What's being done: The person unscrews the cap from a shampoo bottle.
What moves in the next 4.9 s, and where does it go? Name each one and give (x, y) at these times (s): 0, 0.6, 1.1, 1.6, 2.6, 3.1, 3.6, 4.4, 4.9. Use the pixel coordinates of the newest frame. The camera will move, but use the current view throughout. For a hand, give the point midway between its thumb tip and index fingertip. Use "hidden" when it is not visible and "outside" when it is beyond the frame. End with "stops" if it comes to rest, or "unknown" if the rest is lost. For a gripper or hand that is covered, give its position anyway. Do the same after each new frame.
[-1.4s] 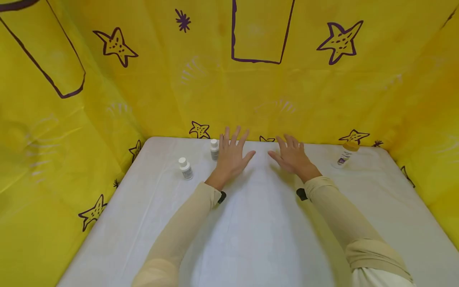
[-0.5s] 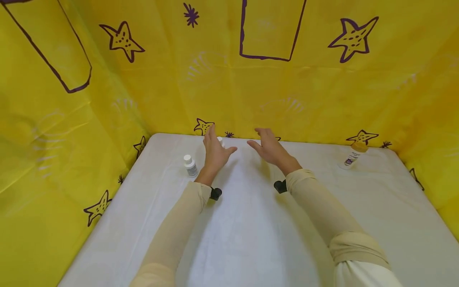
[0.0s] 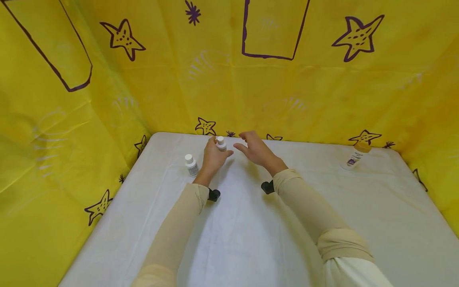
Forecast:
small white bottle: (222, 147) (221, 148) (227, 150) (236, 152) (265, 162) (271, 167) (271, 166) (270, 163) (279, 159)
white screw cap: (220, 140) (223, 141) (232, 144) (241, 146) (272, 156) (280, 160) (279, 160) (279, 157) (290, 153)
left hand: (220, 144) (222, 146) (228, 148) (239, 154) (266, 167) (273, 171) (274, 169) (274, 167) (284, 163)
right hand: (234, 141) (227, 143) (227, 146) (236, 147) (266, 155) (273, 160) (271, 161) (275, 158) (284, 154)

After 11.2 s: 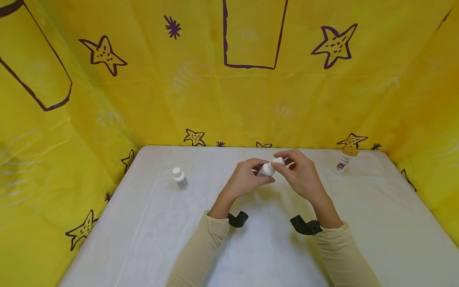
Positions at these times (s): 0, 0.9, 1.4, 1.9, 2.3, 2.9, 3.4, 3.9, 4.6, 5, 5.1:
small white bottle: (266, 170) (245, 153) (249, 149) (250, 152) (251, 153) (250, 154) (250, 158) stops
white screw cap: (278, 161) (267, 152) (265, 151) (266, 155) (266, 158) stops
left hand: (272, 173) (249, 152) (251, 149) (252, 152) (252, 153) (251, 150) (238, 139) (223, 139) (187, 150) (176, 156) (175, 157)
right hand: (272, 162) (264, 153) (261, 151) (263, 157) (263, 160) (263, 158) (262, 150) (246, 146) (219, 153) (204, 162) (202, 163)

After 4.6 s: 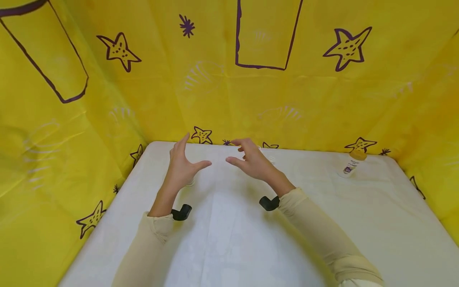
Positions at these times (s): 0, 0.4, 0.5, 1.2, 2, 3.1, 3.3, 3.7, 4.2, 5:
small white bottle: (188, 177) (188, 177) (188, 177) (186, 176) (189, 174) (210, 173) (214, 172) (233, 172) (253, 175) (260, 178)
white screw cap: (184, 167) (184, 167) (184, 167) (183, 166) (190, 168) (217, 166) (222, 166) (242, 165) (261, 168) (267, 172)
left hand: (196, 147) (184, 153) (183, 154) (182, 163) (192, 178) (212, 175) (217, 175) (238, 176) (257, 181) (264, 185)
right hand: (227, 151) (212, 160) (210, 160) (188, 166) (184, 170) (213, 167) (218, 169) (237, 168) (256, 172) (261, 175)

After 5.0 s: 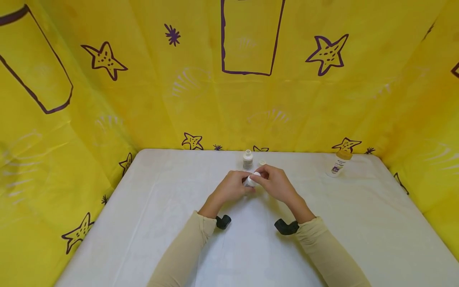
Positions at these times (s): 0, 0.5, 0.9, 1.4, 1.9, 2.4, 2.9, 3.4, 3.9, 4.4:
small white bottle: (250, 181) (250, 181) (250, 181) (249, 182) (250, 182) (251, 182) (251, 179) (256, 171) stops
white screw cap: (257, 175) (256, 173) (256, 173) (254, 174) (256, 176) (258, 175) (260, 172) (268, 164) stops
left hand: (254, 187) (253, 187) (252, 188) (251, 188) (252, 188) (253, 189) (254, 184) (258, 174) stops
right hand: (251, 178) (250, 177) (249, 179) (249, 179) (250, 180) (254, 177) (256, 174) (264, 164) (268, 167) (265, 166)

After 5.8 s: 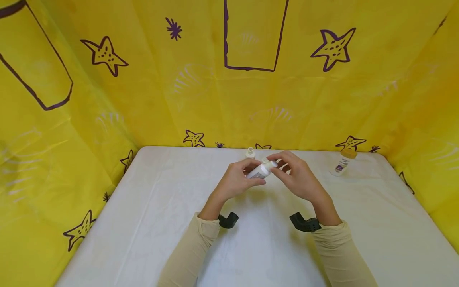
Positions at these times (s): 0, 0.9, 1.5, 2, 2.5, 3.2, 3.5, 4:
small white bottle: (259, 171) (263, 177) (261, 174) (262, 174) (259, 173) (253, 165) (251, 162) (251, 161)
left hand: (263, 175) (267, 179) (264, 177) (264, 177) (262, 176) (255, 166) (252, 163) (251, 162)

